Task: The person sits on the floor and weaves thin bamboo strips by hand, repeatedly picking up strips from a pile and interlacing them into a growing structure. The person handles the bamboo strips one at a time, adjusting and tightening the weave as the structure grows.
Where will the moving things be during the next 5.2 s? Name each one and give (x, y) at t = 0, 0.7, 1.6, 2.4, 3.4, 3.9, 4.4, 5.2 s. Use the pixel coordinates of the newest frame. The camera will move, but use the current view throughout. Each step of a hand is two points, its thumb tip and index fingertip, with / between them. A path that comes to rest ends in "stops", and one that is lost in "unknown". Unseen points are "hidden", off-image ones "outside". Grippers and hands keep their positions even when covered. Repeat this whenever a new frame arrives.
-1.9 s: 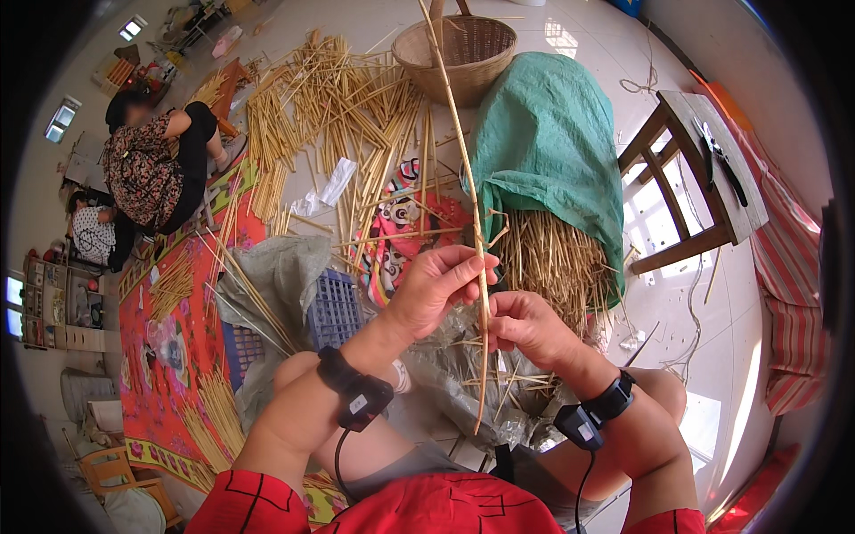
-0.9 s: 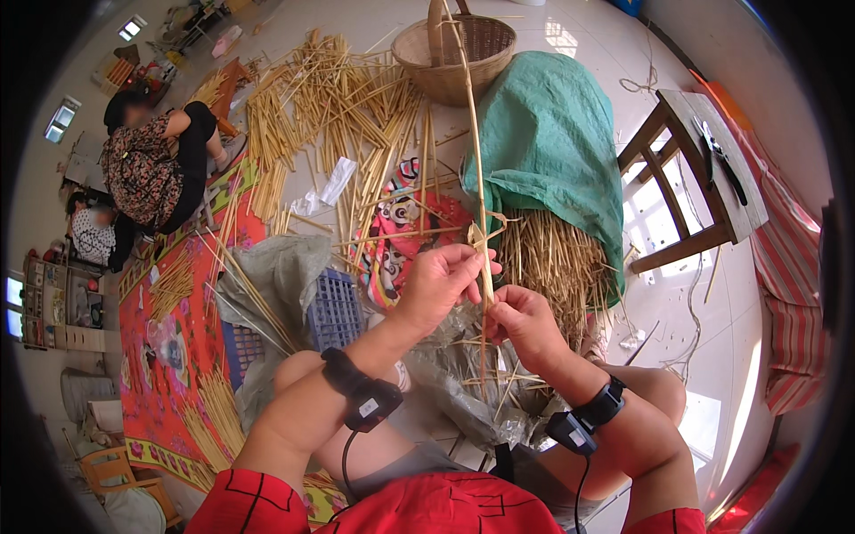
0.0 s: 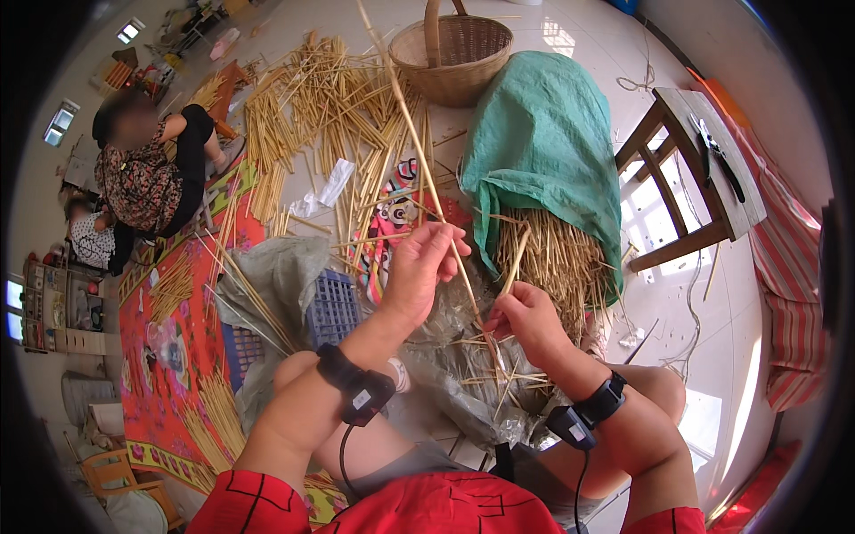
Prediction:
long thin straw stalk: (438, 207) (491, 223) (478, 217) (486, 204) (472, 229) stops
left hand: (445, 230)/(460, 235) (492, 271)/(483, 278) (481, 261)/(485, 260) (497, 255)/(499, 255) (485, 267)/(485, 265) (481, 256)/(483, 258) (481, 265)/(483, 266) (485, 265)/(486, 266)
right hand: (496, 302)/(498, 312) (503, 278)/(499, 272) (490, 290)/(497, 289) (507, 267)/(507, 269) (492, 278)/(490, 281) stops

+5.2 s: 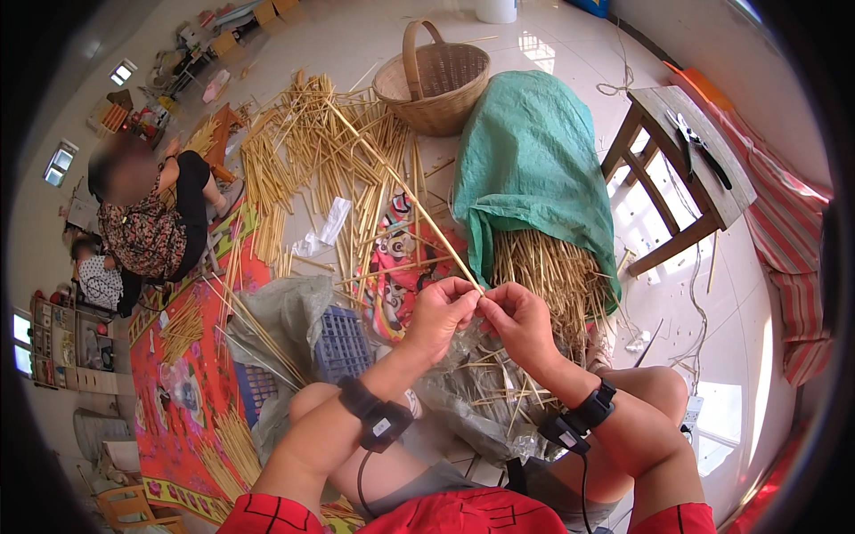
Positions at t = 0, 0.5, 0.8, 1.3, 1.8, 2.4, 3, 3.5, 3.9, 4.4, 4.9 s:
long thin straw stalk: (454, 256) (451, 259) (448, 258) (453, 255) (454, 256) (449, 258) (445, 258) (470, 252) (462, 257) (476, 261) (454, 255)
left hand: (476, 291)/(478, 292) (475, 296)/(476, 295) (473, 297)/(474, 295) (472, 288)/(472, 290) (465, 281)/(467, 280) (443, 260)/(450, 264) (476, 317)/(472, 323) (466, 265)/(472, 254) (472, 276)/(478, 278) (481, 292)/(486, 287) (461, 274)/(475, 270)
right hand: (483, 301)/(483, 303) (480, 304)/(482, 306) (479, 304)/(481, 306) (481, 302)/(482, 306) (482, 300)/(481, 307) (479, 305)/(473, 312) (485, 298)/(482, 297) (495, 296)/(495, 295) (486, 304)/(484, 302) (488, 313)/(494, 311) (495, 320)/(496, 324)

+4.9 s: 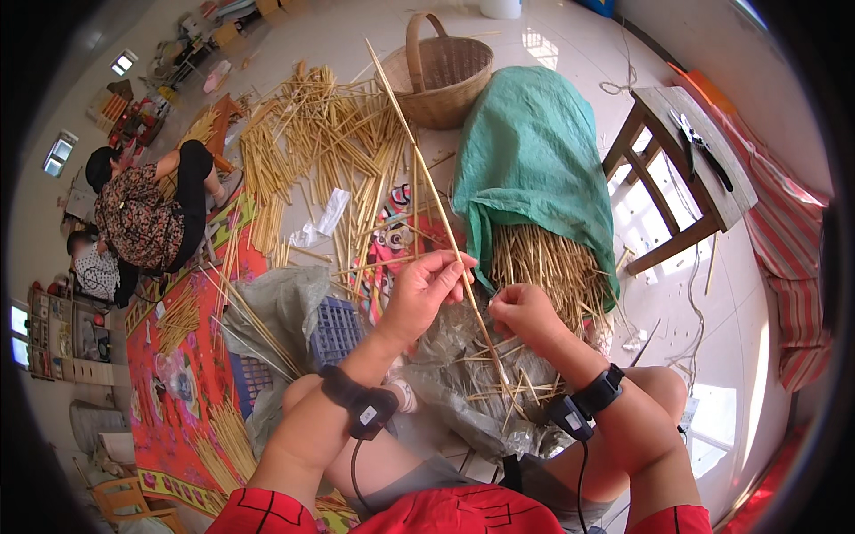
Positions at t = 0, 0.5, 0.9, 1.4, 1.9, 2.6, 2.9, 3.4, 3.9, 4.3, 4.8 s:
long thin straw stalk: (454, 247) (463, 247) (470, 244) (458, 238) (452, 243) (467, 246) (451, 244) (460, 247) (462, 247) (458, 247) (495, 256)
left hand: (460, 266)/(475, 263) (467, 271)/(481, 268) (477, 281)/(487, 283) (472, 275)/(484, 273) (462, 268)/(477, 264) (475, 277)/(489, 274) (462, 268)/(482, 263) (466, 271)/(485, 267) (469, 275)/(490, 273) (468, 276)/(490, 270) (502, 311)/(501, 313)
right hand: (494, 314)/(494, 318) (476, 306)/(473, 307) (480, 311)/(480, 311) (485, 303)/(486, 314) (478, 309)/(475, 310) (481, 308)/(484, 314) (497, 325)/(502, 326) (480, 310)/(481, 312) (477, 311)/(483, 318) (486, 338)/(489, 338) (498, 272)/(498, 267)

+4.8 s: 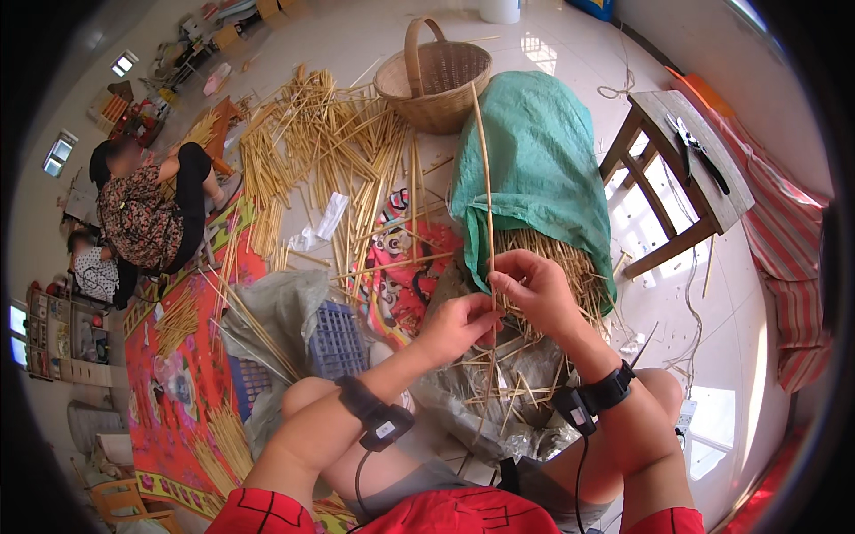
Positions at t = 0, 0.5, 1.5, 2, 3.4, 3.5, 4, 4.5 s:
long thin straw stalk: (492, 260) (467, 273) (494, 288) (493, 287) (524, 272) (514, 274) (502, 287) (502, 290)
left hand: (499, 314)/(498, 317) (463, 254)/(469, 249) (481, 251)/(483, 253) (483, 255)/(486, 259) (505, 296)/(499, 281) (509, 283)/(506, 272) (505, 277)/(503, 281) (508, 279)/(503, 283)
right hand: (495, 276)/(494, 271) (483, 299)/(483, 290) (495, 268)/(498, 264) (495, 274)/(498, 270) (533, 235)/(526, 240) (522, 245)/(515, 250) (509, 269)/(510, 267) (510, 265)/(508, 271)

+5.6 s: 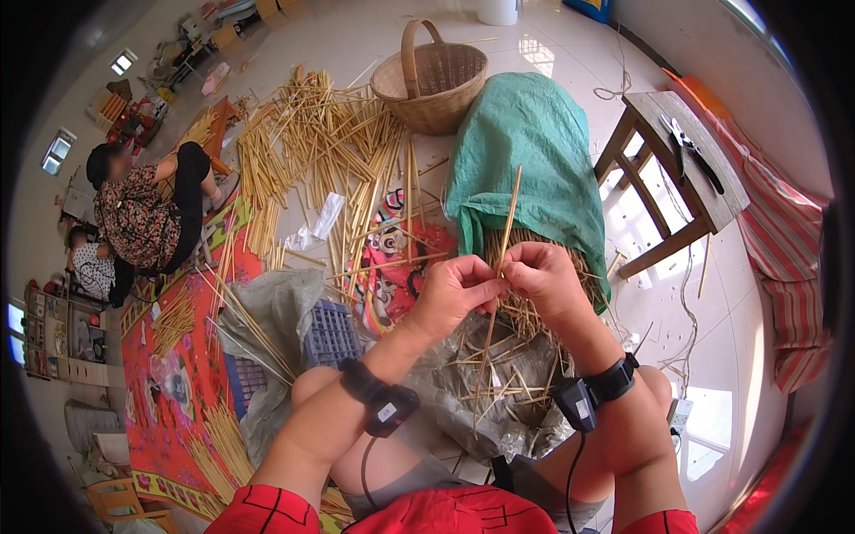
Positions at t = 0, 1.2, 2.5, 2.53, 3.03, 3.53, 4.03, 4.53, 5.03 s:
long thin straw stalk: (497, 287) (503, 294) (515, 300) (515, 300) (526, 290) (510, 306) (479, 293) (532, 254) (477, 262)
left hand: (503, 282)/(497, 284) (492, 272)/(491, 270) (503, 257)/(498, 251) (503, 258)/(499, 253) (506, 255)/(504, 257) (488, 261)/(486, 258) (437, 227)/(441, 227) (511, 294)/(516, 284) (476, 258)/(486, 259)
right hand: (503, 267)/(502, 270) (496, 265)/(503, 264) (514, 263)/(518, 254) (512, 265)/(515, 255) (528, 249)/(533, 250) (534, 271)/(540, 274) (489, 294)/(483, 292) (542, 228)/(539, 229) (533, 240)/(522, 250)

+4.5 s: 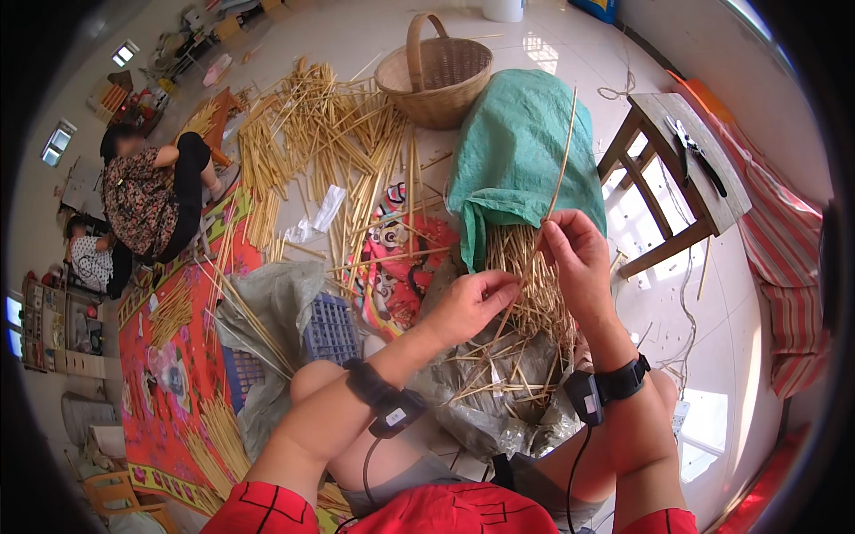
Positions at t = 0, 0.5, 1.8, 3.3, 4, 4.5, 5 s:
long thin straw stalk: (537, 250) (481, 256) (206, 361) hidden hidden hidden hidden
straw stalk with dry leaf sheaths: hidden hidden hidden hidden (489, 315) (495, 337) (456, 263)
left hand: (515, 289)/(520, 280) (481, 252)/(490, 254) (199, 356)/(202, 355) (448, 280)/(444, 265) (466, 278)/(462, 270) (499, 334)/(507, 345) (462, 259)/(476, 267)
right hand: (548, 224)/(545, 225) (538, 236)/(526, 245) (494, 346)/(497, 335) (513, 278)/(518, 279) (487, 361)/(485, 370) (498, 472)/(501, 474) (488, 355)/(488, 353)

